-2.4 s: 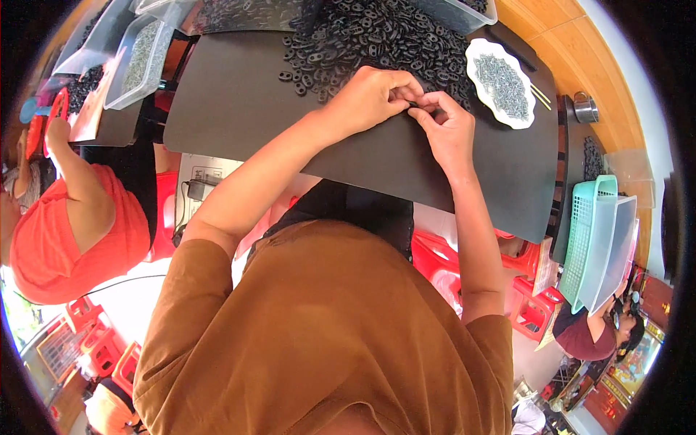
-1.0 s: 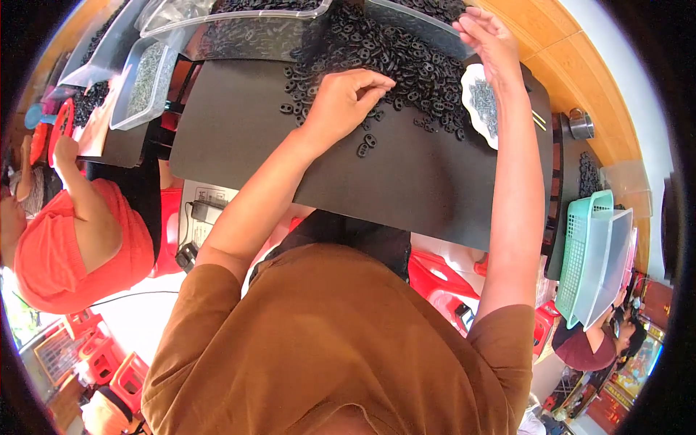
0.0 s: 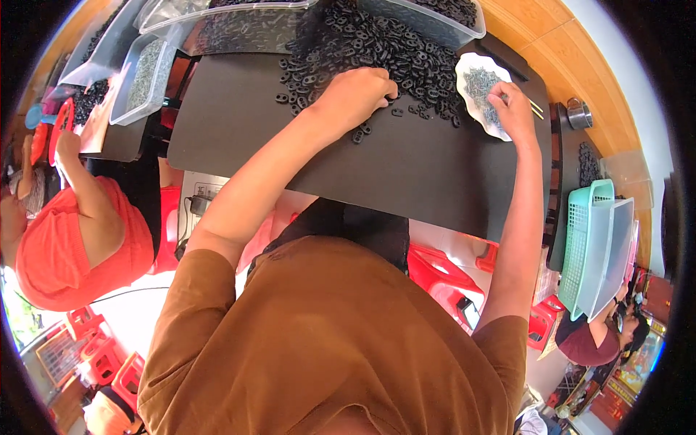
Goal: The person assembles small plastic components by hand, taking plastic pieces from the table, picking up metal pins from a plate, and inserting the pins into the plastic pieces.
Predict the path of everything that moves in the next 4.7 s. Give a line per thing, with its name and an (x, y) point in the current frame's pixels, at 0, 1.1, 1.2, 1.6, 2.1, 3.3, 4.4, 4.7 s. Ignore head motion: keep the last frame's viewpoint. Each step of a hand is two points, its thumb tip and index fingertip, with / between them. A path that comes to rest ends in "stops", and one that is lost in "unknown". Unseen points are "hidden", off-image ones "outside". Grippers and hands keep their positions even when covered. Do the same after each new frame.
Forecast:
left hand: (385, 104)/(391, 94) (399, 85)/(404, 78) (400, 86)/(404, 80) (400, 88)/(403, 83) (400, 91)/(401, 86) (401, 96)/(400, 92) (400, 90)/(400, 86) (406, 75)/(408, 71)
right hand: (490, 97)/(494, 96) (421, 87)/(421, 83) (419, 89)/(419, 85) (416, 91)/(417, 86) (411, 93)/(413, 90) (410, 96)/(414, 97) (409, 92)/(414, 92) (419, 79)/(417, 78)

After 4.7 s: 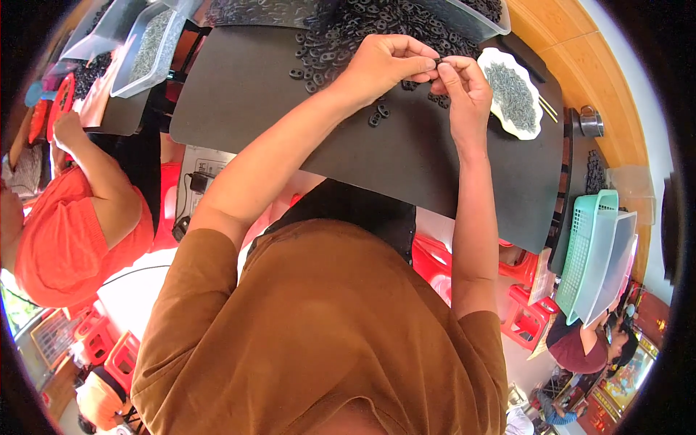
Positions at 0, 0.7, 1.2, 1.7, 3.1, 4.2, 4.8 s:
small black plastic insert: (438, 63) (440, 80) (446, 80) (447, 78) (420, 86) (421, 115) (421, 114)
black oval plastic housing: hidden hidden (414, 81) (420, 94) (416, 84) (419, 115) (419, 114)
left hand: (430, 60)/(431, 57) (393, 87)/(408, 78) (397, 76)/(403, 67) (410, 101)/(418, 88) (412, 87)/(418, 77) (414, 114)/(419, 110) (412, 113)/(416, 108)
right hand: (443, 66)/(440, 65) (447, 82)/(445, 79) (450, 82)/(448, 76) (450, 82)/(449, 77) (418, 93)/(426, 84) (422, 121)/(428, 116) (422, 120)/(429, 116)

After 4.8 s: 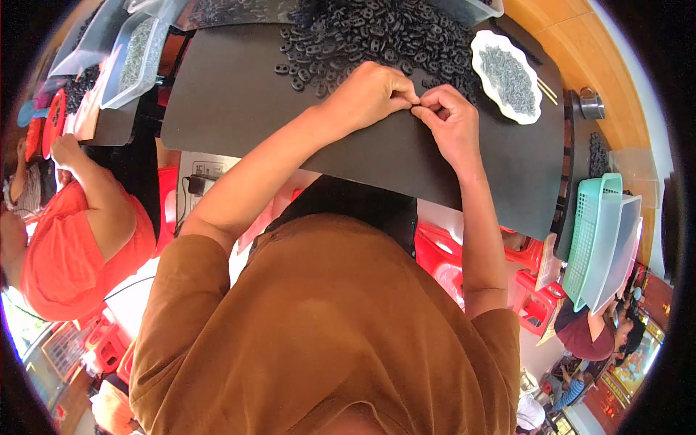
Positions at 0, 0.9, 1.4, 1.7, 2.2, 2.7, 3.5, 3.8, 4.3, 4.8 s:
left hand: (407, 104)/(411, 99) (406, 93)/(409, 86) (425, 65)/(426, 69) (416, 70)/(422, 68) (416, 65)/(422, 64) (417, 68)/(421, 67) (418, 67)/(422, 64) (417, 68)/(422, 64) (423, 72)/(425, 70) (428, 78)/(427, 85)
right hand: (417, 110)/(425, 106) (496, 64)/(496, 54) (499, 82)/(500, 78) (498, 83)/(499, 81) (505, 79)/(504, 78) (500, 85)/(501, 81) (498, 88)/(502, 84) (504, 85)/(507, 82) (437, 76)/(438, 73) (430, 85)/(433, 83)

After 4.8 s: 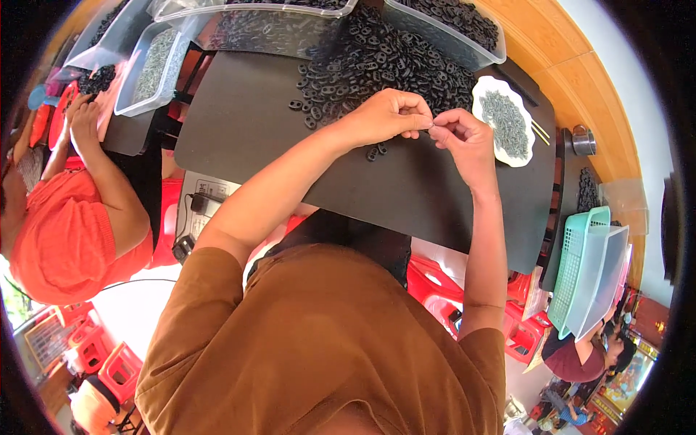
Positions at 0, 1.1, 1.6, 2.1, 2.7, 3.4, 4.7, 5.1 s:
small black plastic insert: (431, 122) (431, 108) (430, 111) (431, 106) (455, 115) (430, 96) stops
small metal pin: (433, 126) (436, 109) (433, 113) hidden hidden hidden (438, 102) (435, 101)
left hand: (430, 123)/(429, 128) (429, 108)/(427, 113) (426, 111)/(425, 117) (427, 101)/(427, 109) (456, 115)/(452, 119) (426, 99)/(431, 92) stops
right hand: (431, 129)/(434, 127) (446, 106)/(440, 114) (436, 114)/(433, 121) (479, 114)/(481, 113) (460, 121)/(461, 113) (436, 98)/(432, 94) (442, 103)/(443, 98) (439, 103)/(441, 97)

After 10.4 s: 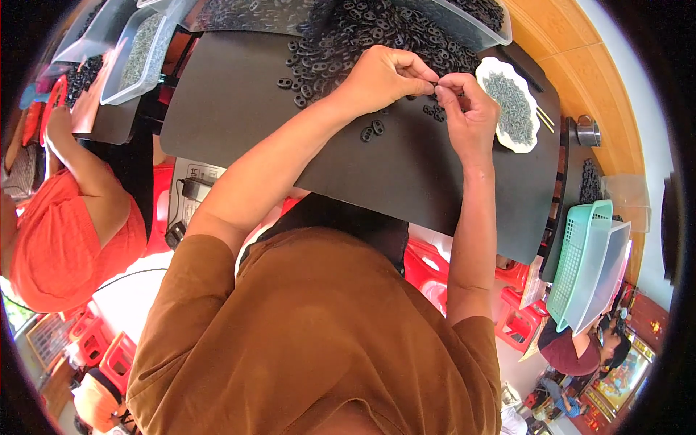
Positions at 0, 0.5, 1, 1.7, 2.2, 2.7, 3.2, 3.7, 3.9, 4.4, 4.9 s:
small black plastic insert: (436, 84) (435, 80) (433, 79) (435, 74) (429, 82) (421, 93) (420, 90) (415, 95) (412, 95) (413, 96) (418, 100)
black oval plastic housing: (367, 134) (367, 134) (367, 134) (367, 134) (370, 135) (391, 83) (407, 78) (410, 84) (410, 85) (409, 86) (415, 100)
left hand: (431, 88)/(431, 82) (428, 82)/(431, 74) (425, 81)/(428, 75) (430, 78)/(432, 71) (379, 145)/(381, 125) (387, 96)/(389, 80) (400, 81)/(406, 68) (401, 86)/(407, 74) (401, 87)/(407, 76) (400, 88)/(405, 77) (406, 101)/(412, 91)
right hand: (440, 86)/(441, 82) (440, 87)/(441, 82) (439, 81)/(438, 86) (437, 81)/(439, 86) (439, 80)/(441, 77) (429, 92)/(429, 78) (426, 92)/(426, 83) (419, 96)/(424, 89) (417, 98)/(422, 91) (418, 99)/(424, 95) (415, 108)/(422, 103)

